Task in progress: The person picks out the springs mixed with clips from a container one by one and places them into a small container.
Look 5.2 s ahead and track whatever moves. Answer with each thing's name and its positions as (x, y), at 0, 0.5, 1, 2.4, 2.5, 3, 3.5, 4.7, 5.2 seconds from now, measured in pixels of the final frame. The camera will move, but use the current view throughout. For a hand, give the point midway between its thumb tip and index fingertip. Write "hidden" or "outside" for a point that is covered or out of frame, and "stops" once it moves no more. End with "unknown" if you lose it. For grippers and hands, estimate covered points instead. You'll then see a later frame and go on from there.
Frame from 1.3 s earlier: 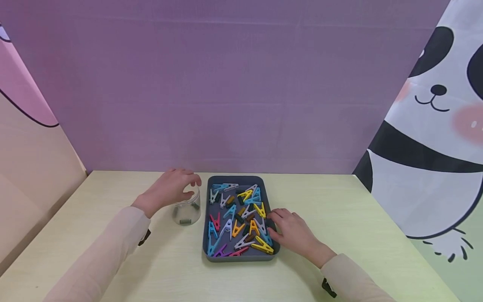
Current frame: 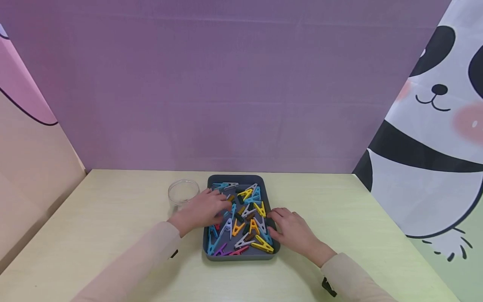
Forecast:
black spring: (239, 218) (239, 218) (239, 218) (241, 219) (240, 219) (239, 219) (236, 215) (205, 189) (191, 186)
left hand: (237, 213) (246, 214) (249, 214) (250, 216) (250, 216) (247, 217) (245, 212) (215, 189) (202, 186)

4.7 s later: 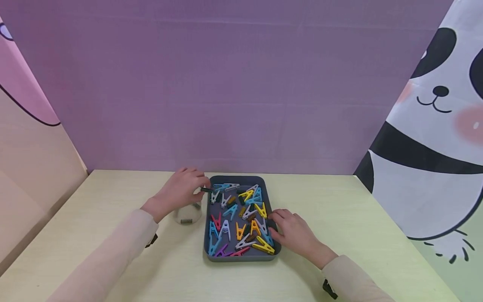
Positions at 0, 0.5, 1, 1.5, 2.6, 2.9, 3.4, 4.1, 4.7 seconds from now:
black spring: (207, 190) (192, 187) hidden hidden hidden hidden hidden hidden hidden
left hand: (217, 189) (203, 187) (201, 191) (202, 192) (231, 200) (238, 208) (247, 212) (253, 211) (253, 211)

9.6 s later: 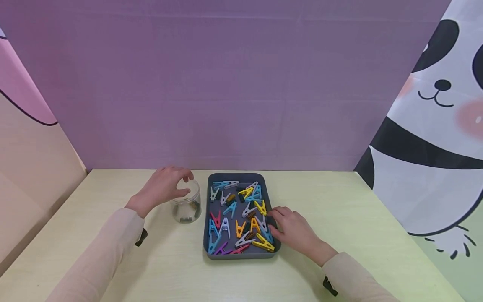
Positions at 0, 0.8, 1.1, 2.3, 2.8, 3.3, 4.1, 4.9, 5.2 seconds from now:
short brown spring: (251, 215) (251, 215) (251, 215) (251, 215) (248, 224) (247, 224) (241, 217) (217, 195) (203, 189)
left hand: (202, 185) (226, 196) (236, 206) (257, 225) (257, 226) (257, 225) (251, 217) (229, 196) (218, 189)

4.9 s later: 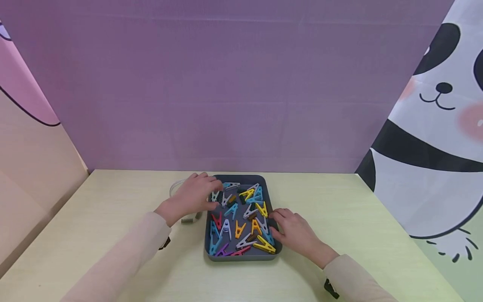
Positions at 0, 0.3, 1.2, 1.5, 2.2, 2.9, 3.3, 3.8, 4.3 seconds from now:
short brown spring: (219, 196) (205, 190) (185, 189) hidden hidden hidden hidden hidden hidden
left hand: (231, 197) (220, 190) (201, 190) (202, 190) (205, 186) (224, 196) (236, 209) (249, 224) (260, 233)

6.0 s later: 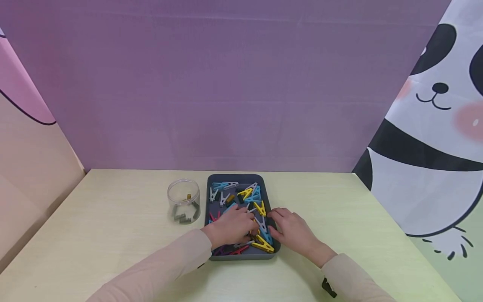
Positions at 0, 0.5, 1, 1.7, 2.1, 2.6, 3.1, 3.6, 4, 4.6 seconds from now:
dark brown spring: (251, 237) (251, 236) (249, 231) (236, 216) (220, 203) (196, 188) (188, 189) hidden hidden hidden
left hand: (261, 235) (261, 234) (260, 231) (246, 215) (230, 202) (205, 189) (197, 189) (199, 188) (199, 187) (210, 187)

